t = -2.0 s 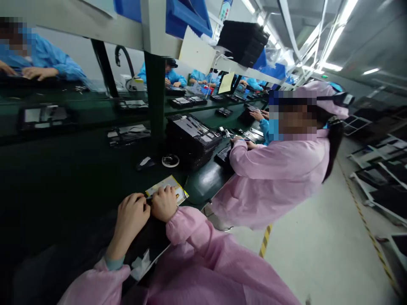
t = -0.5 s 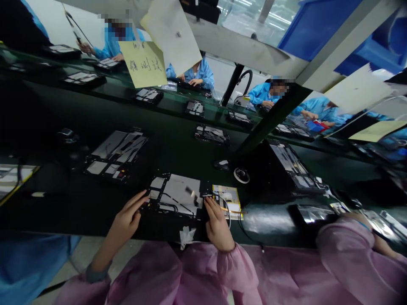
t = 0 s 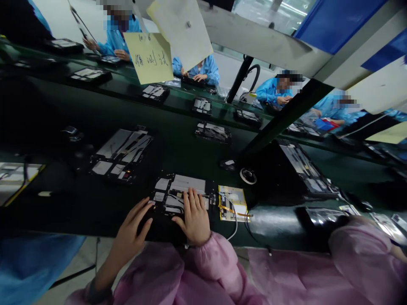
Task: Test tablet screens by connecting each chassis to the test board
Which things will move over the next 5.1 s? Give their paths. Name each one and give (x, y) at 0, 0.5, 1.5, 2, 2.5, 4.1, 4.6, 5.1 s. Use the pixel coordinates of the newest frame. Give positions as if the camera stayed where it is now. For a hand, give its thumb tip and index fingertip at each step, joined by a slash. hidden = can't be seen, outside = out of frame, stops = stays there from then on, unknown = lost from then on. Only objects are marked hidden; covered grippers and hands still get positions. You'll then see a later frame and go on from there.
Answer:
black tablet chassis with silver back: (181, 196) (182, 198) (183, 196) (183, 196) (183, 196) (184, 197) (219, 133) (219, 134)
left hand: (152, 219)/(155, 201) (190, 214)/(190, 194) (213, 202)/(216, 203) (208, 200)/(204, 195) (208, 202)/(207, 195) (158, 197)/(153, 186) (205, 131)/(202, 126) (207, 135)/(206, 127)
right hand: (172, 216)/(184, 192) (213, 210)/(208, 197) (211, 202)/(207, 196) (211, 196)/(209, 198) (214, 205)/(210, 206) (195, 220)/(202, 196) (241, 238)/(238, 227) (234, 206)/(234, 198)

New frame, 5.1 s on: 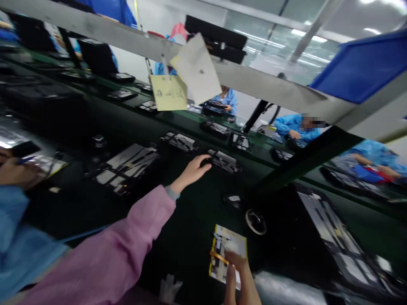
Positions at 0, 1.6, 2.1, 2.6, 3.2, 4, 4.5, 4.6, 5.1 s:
stack of tablet chassis: (127, 169) hidden hidden (188, 173) (188, 173) (185, 173) (185, 172) (184, 171) (187, 166)
blue pen: hidden hidden outside outside (229, 239) (229, 188) (242, 200) (237, 201) (228, 195)
right hand: (221, 264)/(223, 252) (216, 218)/(219, 209) outside outside (209, 221)/(202, 224) (213, 181)/(214, 188) (227, 184)/(225, 188) (225, 186)/(224, 188) (214, 185)/(213, 191)

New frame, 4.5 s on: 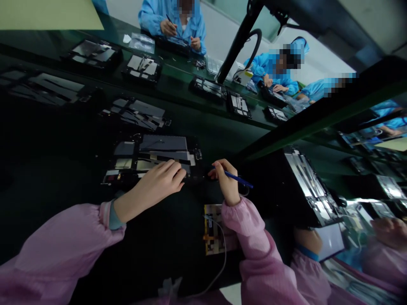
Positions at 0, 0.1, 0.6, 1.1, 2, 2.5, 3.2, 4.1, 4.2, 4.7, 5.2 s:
stack of tablet chassis: (153, 160) (151, 159) (153, 154) (156, 159) (156, 150) (158, 151) (158, 156) (159, 150) (160, 149) (157, 151) (158, 166)
blue pen: (234, 177) (228, 179) (217, 175) (230, 178) (216, 176) (215, 174) (218, 175) (219, 176) (216, 172) (215, 171) (269, 219)
left hand: (180, 179)/(179, 177) (180, 177)/(179, 174) (175, 172)/(175, 168) (182, 177)/(180, 175) (179, 172)/(178, 165) (180, 172)/(178, 165) (181, 180)/(185, 173) (180, 173)/(183, 156) (182, 173)/(184, 156) (181, 175)/(182, 161) (191, 198)/(203, 191)
right hand: (215, 161)/(212, 166) (212, 165)/(210, 165) (199, 168)/(199, 175) (215, 165)/(210, 165) (196, 170)/(196, 176) (196, 170)/(198, 177) (208, 170)/(204, 165) (202, 172)/(203, 173) (198, 173)/(199, 174) (199, 173)/(199, 175) (243, 211)/(237, 203)

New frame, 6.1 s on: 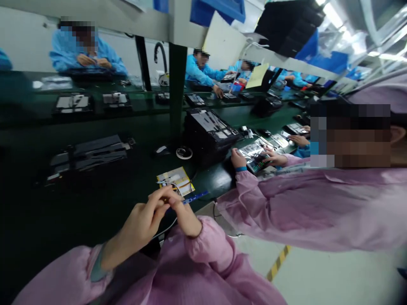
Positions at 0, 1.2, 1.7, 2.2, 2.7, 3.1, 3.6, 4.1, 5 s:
blue pen: (193, 198) (218, 170) stops
black tablet chassis with silver back: hidden hidden hidden (106, 150) (118, 221) (115, 214) (120, 213) (122, 210) (121, 209)
left hand: (165, 206)/(173, 188) (151, 198)/(155, 195) (105, 181)/(97, 166) (67, 175)/(59, 164) (56, 277)/(50, 262) (115, 233)/(104, 214) (69, 263)/(57, 247) (77, 259)/(75, 246) (44, 268)/(53, 252)
right hand: (169, 196)/(151, 200) (206, 178)/(205, 176) (183, 189)/(180, 183) (132, 155)/(132, 143) (146, 221)/(136, 212) (119, 213)/(115, 210) (146, 201)/(143, 203) (144, 196)/(140, 199) (148, 179)/(147, 185)

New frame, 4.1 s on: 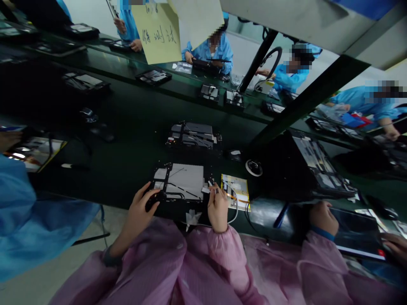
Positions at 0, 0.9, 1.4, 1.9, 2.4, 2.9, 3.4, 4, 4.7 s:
black tablet chassis with silver back: (181, 183) (183, 182) (170, 195) (151, 200) (167, 187) (168, 180) stops
left hand: (157, 201)/(158, 191) (149, 195)/(156, 189) unknown
right hand: (213, 190)/(207, 189) (223, 179)/(217, 181) (235, 187)/(224, 191) (197, 180)/(193, 177) (223, 185)/(220, 182) (232, 193)/(228, 191) (230, 199)/(225, 192) (229, 199)/(224, 191) (250, 208)/(251, 200)

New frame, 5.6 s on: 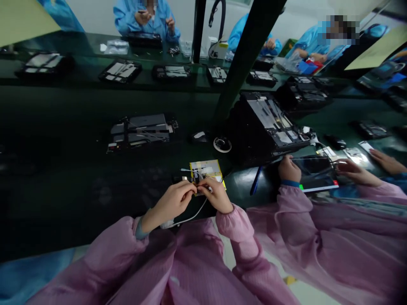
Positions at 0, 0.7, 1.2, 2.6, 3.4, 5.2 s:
black tablet chassis with silver back: (132, 191) (132, 191) (132, 191) (132, 191) (146, 193) (153, 181)
left hand: (192, 191)/(198, 194) (195, 189)/(196, 190) (196, 190)/(196, 191) (199, 192)/(199, 192) (89, 201)/(94, 189) (100, 181)/(109, 176)
right hand: (199, 186)/(197, 188) (202, 188)/(199, 190) (202, 188)/(199, 190) (209, 171)/(205, 166) (143, 217)/(138, 207) (160, 193)/(159, 194)

